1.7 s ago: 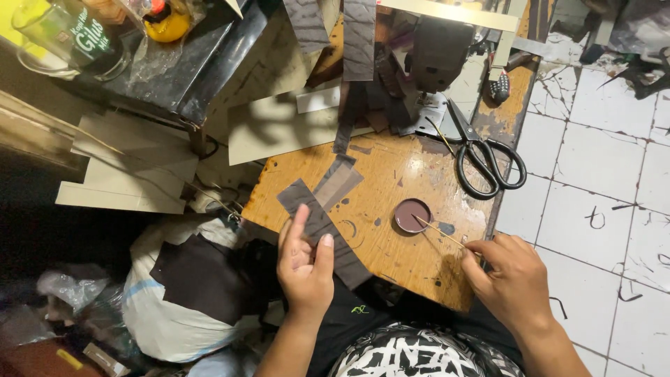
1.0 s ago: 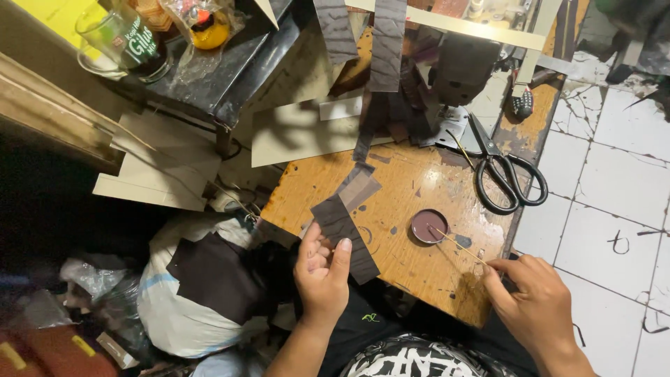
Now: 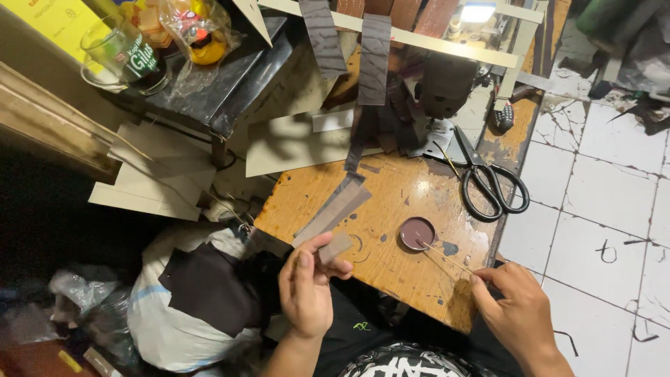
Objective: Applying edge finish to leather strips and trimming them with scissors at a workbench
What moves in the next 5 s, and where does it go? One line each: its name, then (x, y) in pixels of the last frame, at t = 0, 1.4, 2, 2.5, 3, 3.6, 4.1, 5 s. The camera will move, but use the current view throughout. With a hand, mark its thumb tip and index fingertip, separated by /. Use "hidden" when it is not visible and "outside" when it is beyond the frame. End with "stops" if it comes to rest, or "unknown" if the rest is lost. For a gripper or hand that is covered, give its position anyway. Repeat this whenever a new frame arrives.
dark brown leather strip: (334, 249) (368, 250) (370, 253) (372, 252) (372, 252) (370, 251) (362, 248) (363, 248)
thin wooden applicator stick: (448, 258) (410, 270) (417, 263) (418, 258) (416, 261) (413, 269) (443, 241) (447, 252)
left hand: (304, 255)/(328, 237) (362, 263)/(364, 236) (365, 264)/(366, 237) (366, 265)/(365, 237) (365, 265)/(365, 239) (364, 264)/(364, 238) (358, 260)/(358, 235) (359, 259)/(359, 234)
right hand: (476, 278)/(475, 277) (445, 289)/(446, 275) (452, 287)/(455, 274) (452, 284)/(456, 273) (454, 285)/(454, 274) (449, 291)/(450, 280) (472, 270)/(473, 264) (469, 269)/(472, 268)

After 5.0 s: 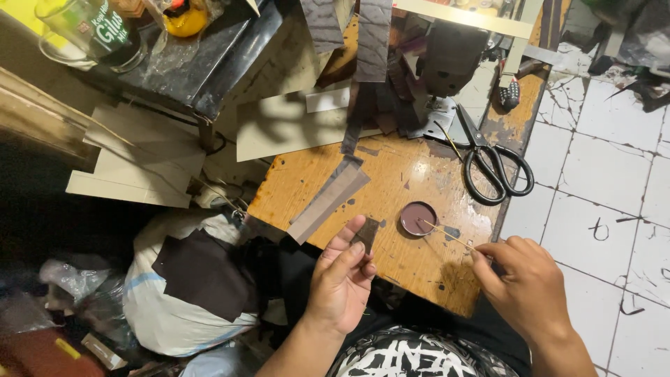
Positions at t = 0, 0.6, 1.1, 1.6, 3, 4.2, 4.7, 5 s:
dark brown leather strip: (365, 236) (373, 237) (372, 237) (370, 238) (372, 241) (353, 242) (363, 233) (372, 235)
thin wooden applicator stick: (452, 238) (424, 261) (421, 261) (423, 259) (416, 268) (450, 232) (454, 236) (428, 275)
left hand: (361, 247)/(361, 220) (367, 249)/(368, 222) (366, 250)/(366, 222) (365, 251)/(364, 223) (365, 254)/(366, 226) (353, 251)/(351, 221) (359, 252)/(361, 216) (368, 260)/(372, 217)
right hand: (475, 254)/(478, 254) (465, 281)/(466, 271) (459, 286)/(463, 273) (460, 285)/(465, 274) (455, 287)/(460, 275) (474, 250)/(477, 248) (485, 262)/(484, 258) (467, 293)/(466, 278)

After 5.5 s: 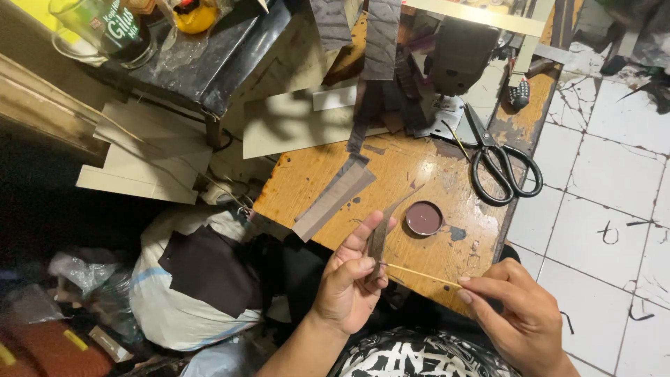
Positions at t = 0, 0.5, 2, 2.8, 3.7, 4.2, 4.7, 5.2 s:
thin wooden applicator stick: (422, 274) (421, 286) (421, 286) (422, 272) (459, 232) (455, 231) (424, 269) (422, 286)
right hand: (462, 294)/(463, 281) (460, 303)/(459, 289) (455, 305)/(457, 292) (458, 292)/(459, 282) (481, 251)/(485, 250) (488, 255)/(486, 257) (465, 289)/(464, 279) (461, 301)/(463, 289)

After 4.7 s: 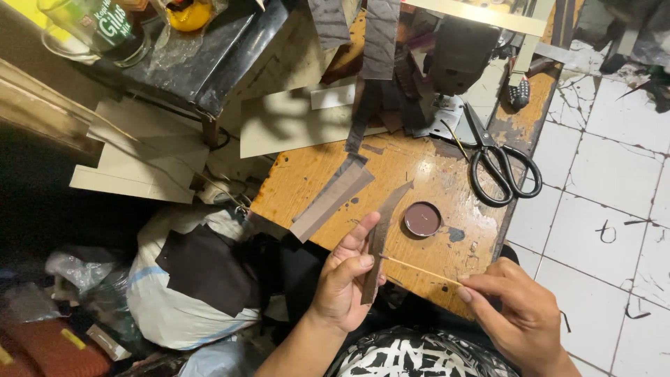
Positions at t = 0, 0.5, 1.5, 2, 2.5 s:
thin wooden applicator stick: (422, 270) (421, 287) (421, 277) (428, 276) (429, 257)
left hand: (371, 259)/(376, 218) (370, 259)/(377, 218) (368, 266)/(375, 221) (369, 272)/(377, 224) (371, 274)/(379, 224)

